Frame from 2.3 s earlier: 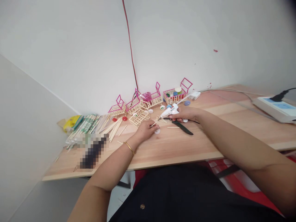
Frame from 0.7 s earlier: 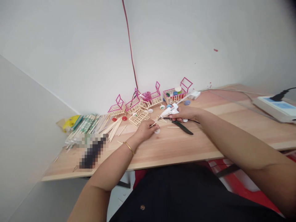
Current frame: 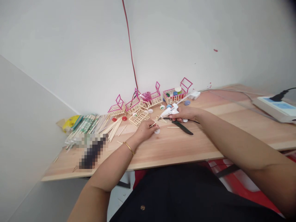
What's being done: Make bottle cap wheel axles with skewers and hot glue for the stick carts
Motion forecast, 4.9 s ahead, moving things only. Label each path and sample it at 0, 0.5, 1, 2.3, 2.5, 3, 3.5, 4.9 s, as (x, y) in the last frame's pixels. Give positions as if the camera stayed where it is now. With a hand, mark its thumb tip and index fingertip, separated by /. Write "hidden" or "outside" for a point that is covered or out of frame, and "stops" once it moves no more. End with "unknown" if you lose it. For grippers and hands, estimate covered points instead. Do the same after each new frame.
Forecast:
short wooden skewer piece: (154, 125) (148, 121) (152, 126) (152, 123) (152, 123) (152, 124) stops
left hand: (159, 127)/(157, 130) (157, 123)/(155, 126) (158, 137)/(158, 119) (157, 130)/(156, 126) (158, 131)/(156, 127) (157, 128)/(156, 128) stops

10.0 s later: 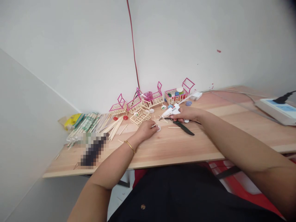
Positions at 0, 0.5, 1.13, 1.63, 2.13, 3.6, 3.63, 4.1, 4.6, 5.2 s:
white hot glue gun: (171, 110) (171, 111) (171, 111) (171, 110) (171, 110) (179, 100) (179, 100) (177, 102) stops
short wooden skewer piece: (154, 126) (153, 126) (154, 126) (154, 126) (154, 126) (126, 109) (126, 109) (125, 112) stops
left hand: (159, 128)/(156, 130) (159, 128)/(156, 130) (159, 128)/(156, 130) (159, 128)/(156, 131) (159, 128)/(156, 130) (129, 106)/(131, 112) (129, 106)/(131, 112) (132, 112)/(130, 112) (133, 114)/(132, 116) (130, 114)/(129, 116)
right hand: (168, 118)/(175, 120) (168, 118)/(175, 121) (168, 119)/(175, 120) (169, 119)/(175, 120) (168, 119)/(175, 120) (174, 105)/(179, 108) (174, 105)/(179, 108) (173, 107)/(177, 109) stops

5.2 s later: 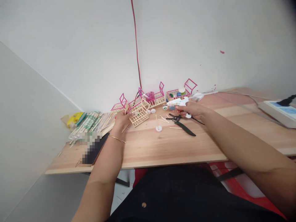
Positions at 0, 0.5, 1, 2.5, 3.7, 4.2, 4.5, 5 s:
white hot glue gun: (179, 103) (178, 103) (179, 103) (172, 103) (177, 101) stops
short wooden skewer piece: (125, 112) (121, 111) (116, 110) (114, 118) (115, 118) (116, 118) (112, 118) (116, 117)
right hand: (175, 109)/(179, 110) (175, 109)/(179, 111) (175, 109)/(179, 111) (168, 106)/(171, 108) (171, 104)/(173, 105) stops

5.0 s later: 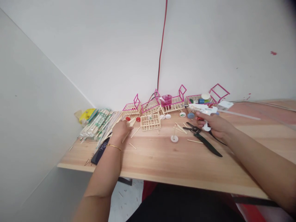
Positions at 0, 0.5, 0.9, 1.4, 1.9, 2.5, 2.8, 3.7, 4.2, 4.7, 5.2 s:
white hot glue gun: (203, 110) (204, 110) (204, 110) (205, 109) (201, 111) (219, 104) (224, 101) (253, 88) (256, 88) (241, 93) (208, 107)
short wooden skewer piece: (127, 118) (131, 118) (134, 118) (135, 120) (139, 120) (168, 122) (171, 121) hidden hidden hidden hidden
white bottle cap: hidden hidden hidden hidden hidden hidden hidden hidden hidden (191, 98) (168, 112)
left hand: (132, 127)/(127, 125) (128, 121)/(125, 119) (136, 121)/(136, 117) (138, 119)/(140, 117) (146, 120)/(146, 118) (170, 127)/(172, 122) (170, 120)/(173, 121) (198, 103)/(201, 103) (197, 100)/(200, 100) (192, 101)/(198, 95) (173, 117)/(171, 109)
right hand: (195, 113)/(197, 113) (195, 113)/(196, 113) (195, 113)/(196, 113) (195, 113)/(195, 111) (195, 116)/(196, 116) (204, 109)/(205, 109) (211, 105)/(212, 105) (242, 92)/(242, 99) (240, 92)/(244, 96) (227, 97)/(230, 98) (198, 113)/(205, 118)

